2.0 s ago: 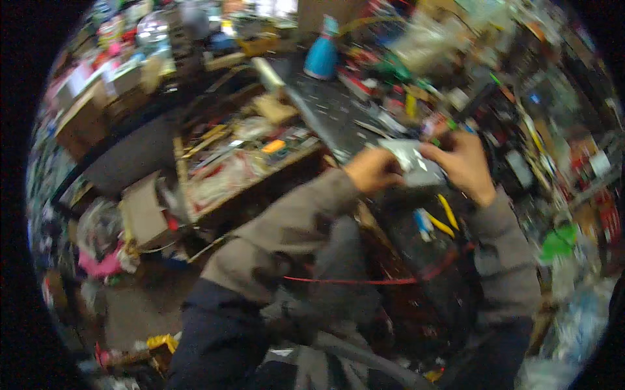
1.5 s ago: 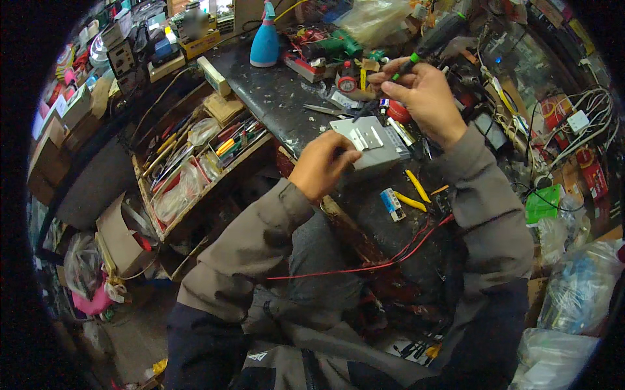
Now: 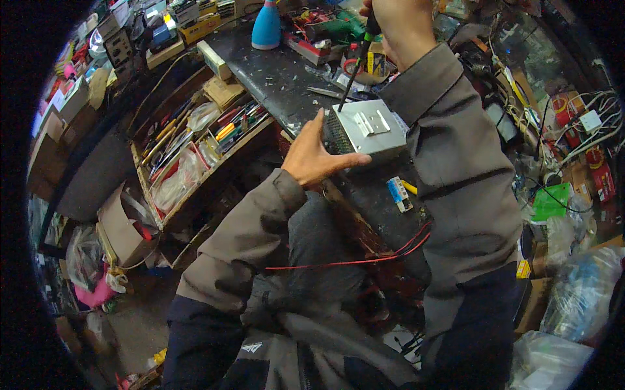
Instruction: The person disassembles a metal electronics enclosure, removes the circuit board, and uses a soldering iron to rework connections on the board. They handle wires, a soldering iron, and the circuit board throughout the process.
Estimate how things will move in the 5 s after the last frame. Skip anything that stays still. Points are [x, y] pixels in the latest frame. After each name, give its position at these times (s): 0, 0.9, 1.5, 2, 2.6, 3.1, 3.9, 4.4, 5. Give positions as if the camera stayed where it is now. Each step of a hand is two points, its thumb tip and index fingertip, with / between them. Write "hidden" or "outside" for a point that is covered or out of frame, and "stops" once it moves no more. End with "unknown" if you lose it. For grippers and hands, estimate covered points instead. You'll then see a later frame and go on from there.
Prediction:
black and green screwdriver: [365, 47] [378, 3] [385, 47] [382, 31] [375, 29] [396, 39] [371, 35] [371, 38] [420, 33]
left hand: [364, 160]/[323, 111] [352, 126]/[326, 97] [370, 98]/[364, 92] [376, 88]/[363, 75] [378, 87]/[372, 85] [384, 100]/[360, 87] [339, 108]/[343, 101] [341, 112]/[336, 106] [338, 99]/[333, 100]
right hand: outside [381, 10]/[399, 11] [394, 7]/[390, 2] [386, 9]/[379, 0] outside [366, 62]/[374, 59] [353, 54]/[352, 46] [357, 65]/[358, 47] [397, 48]/[401, 46]

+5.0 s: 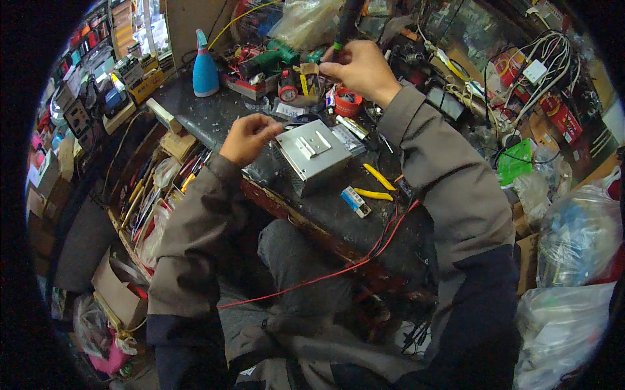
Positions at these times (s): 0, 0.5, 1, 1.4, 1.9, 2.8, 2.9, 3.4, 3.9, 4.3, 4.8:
black and green screwdriver: [338, 46] [349, 60] [354, 64] [342, 58] [344, 64] [353, 66] [349, 63] [348, 64] [369, 62] [362, 61] [369, 64]
perforated metal enclosure cover: [287, 169] [287, 169] [283, 166] [282, 162] [271, 154] hidden hidden hidden hidden hidden hidden
left hand: [278, 129]/[274, 131] [257, 136]/[262, 139] [312, 190]/[276, 137] [306, 184]/[274, 135] [291, 180]/[277, 128] [342, 103]/[337, 101] [338, 103]/[333, 101] [323, 127]/[325, 118] [344, 121]/[345, 111] [351, 113]/[349, 107] [350, 118]/[345, 115]
right hand: [318, 67]/[324, 63] [332, 79]/[337, 74] [336, 83]/[335, 77] [345, 13]/[349, 21] [334, 3]/[333, 26] [350, 22]/[345, 16] [337, 48]/[340, 44] [333, 96]/[330, 75] [354, 92]/[353, 80] [350, 86]/[351, 77] [351, 82]/[351, 74]

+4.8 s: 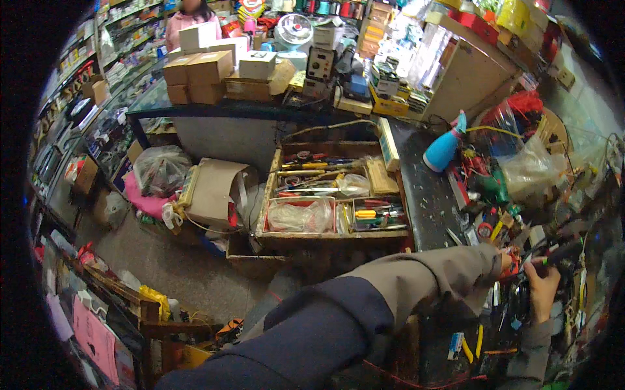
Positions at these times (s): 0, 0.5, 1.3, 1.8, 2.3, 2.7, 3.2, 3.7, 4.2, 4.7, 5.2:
black and green screwdriver: [547, 259] [551, 283] [540, 291] [537, 286] [532, 282] [535, 298] [539, 303] [539, 297] [538, 294] [547, 272] [545, 280]
metal enclosure chassis with circuit board: [471, 297] [471, 297] [471, 297] [471, 297] [471, 297] [471, 297] [466, 284] stops
left hand: [502, 283]/[501, 279] [490, 271]/[489, 269] [496, 284]/[493, 287] [494, 304]/[495, 299] [495, 305]/[489, 299] [483, 304]/[494, 264] [443, 290]/[460, 242] [446, 289]/[461, 233] [319, 304]/[326, 317] [306, 299]/[317, 310] [318, 305]/[328, 315]
right hand: [528, 263]/[532, 257] [531, 289]/[538, 274] [520, 297]/[526, 284] [521, 292]/[526, 282] [520, 292]/[521, 298] [589, 260]/[565, 268] [592, 264]/[568, 290] [549, 288]/[550, 270] [561, 270]/[564, 268] [521, 271]/[526, 268] [527, 290]/[539, 271]

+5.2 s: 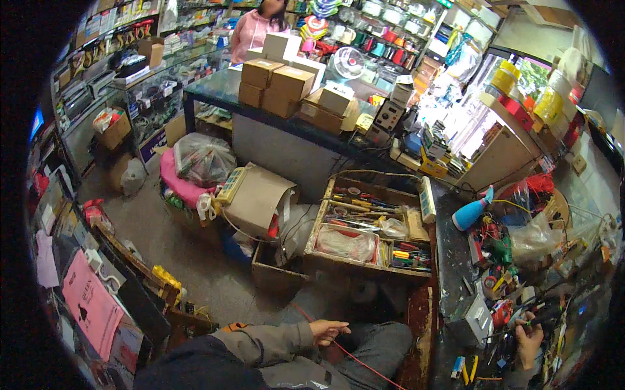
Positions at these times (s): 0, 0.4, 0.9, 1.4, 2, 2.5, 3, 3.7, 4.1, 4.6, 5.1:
black and green screwdriver: [532, 322] [537, 327] [531, 329] [527, 329] [530, 321] [529, 324] [529, 324] [536, 312] [542, 266] [505, 236] [454, 226]
small screws: hidden hidden hidden hidden hidden hidden [448, 348] [470, 323] hidden hidden hidden
left hand: [346, 323]/[349, 334] [353, 324]/[356, 334] [347, 326]/[352, 335] [356, 332]/[358, 343] [370, 330]/[371, 342] [442, 337]/[440, 346] [466, 334]/[463, 344] [471, 315]/[466, 325] [446, 255]/[446, 250] [449, 245]/[453, 239] [424, 234]/[424, 228]
right hand: [518, 328]/[528, 315] [514, 329]/[520, 323] [510, 332]/[516, 325] [507, 330]/[513, 332] [507, 324]/[511, 322] [508, 325]/[514, 317] [510, 327]/[517, 314] [518, 316]/[525, 300] [532, 268]/[535, 256] [497, 235]/[501, 234] [454, 241]/[459, 235]

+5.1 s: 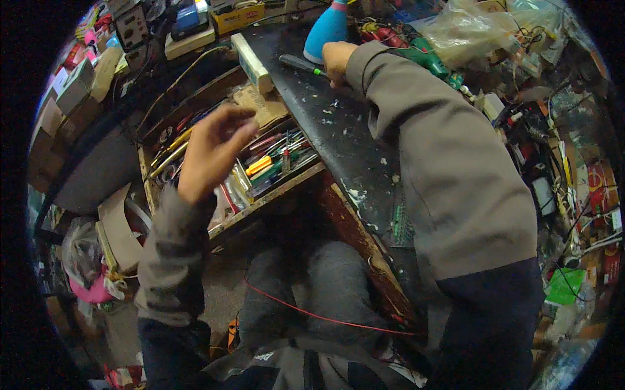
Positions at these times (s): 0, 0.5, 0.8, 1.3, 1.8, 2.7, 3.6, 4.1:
black and green screwdriver: [312, 69] [338, 81] stops
metal enclosure chassis with circuit board: [437, 213] [437, 213] [429, 210] [433, 210] [454, 213] [458, 204] [491, 170] [498, 173]
perforated metal enclosure cover: [401, 220] [401, 220] [405, 215] [406, 208] [419, 249] [404, 233] [450, 198] [443, 194]
left hand: [253, 129]/[251, 116] [329, 254]/[330, 228] [393, 251]/[398, 178] [394, 243]/[410, 164] [400, 261]/[406, 181] [375, 195]/[383, 155] [450, 230]/[445, 221] [456, 239]/[445, 220]
right hand: [332, 85]/[335, 73] [443, 148]/[448, 107] [437, 249]/[444, 165] [442, 247]/[444, 174] [469, 254]/[473, 172] [480, 222]/[470, 171] [510, 186]/[483, 166] [519, 191]/[492, 164]

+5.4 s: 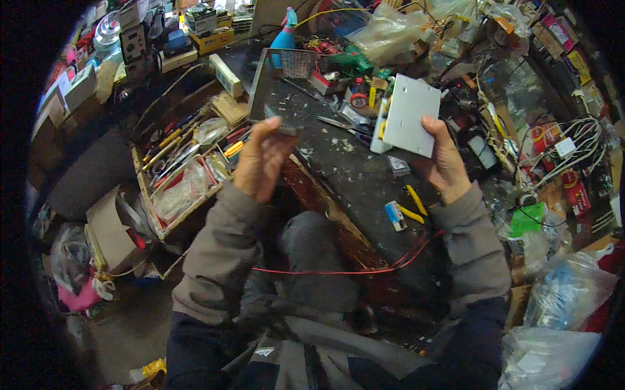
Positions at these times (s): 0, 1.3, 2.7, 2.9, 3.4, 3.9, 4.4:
metal enclosure chassis with circuit board: [408, 116] [394, 146] [349, 159] [354, 154] stops
perforated metal enclosure cover: [278, 88] [233, 57] stops
left hand: [269, 119]/[283, 119] [225, 58]/[258, 84] [337, 194]/[323, 131] [344, 181]/[325, 128] [308, 217]/[283, 162] [262, 305]/[246, 286] [224, 292]/[212, 285]
right hand: [425, 118]/[405, 115] [426, 135]/[394, 134] [400, 103]/[400, 139] [423, 126]/[429, 136] [423, 167]/[429, 165] [442, 151]/[448, 150] [494, 106]/[493, 87]

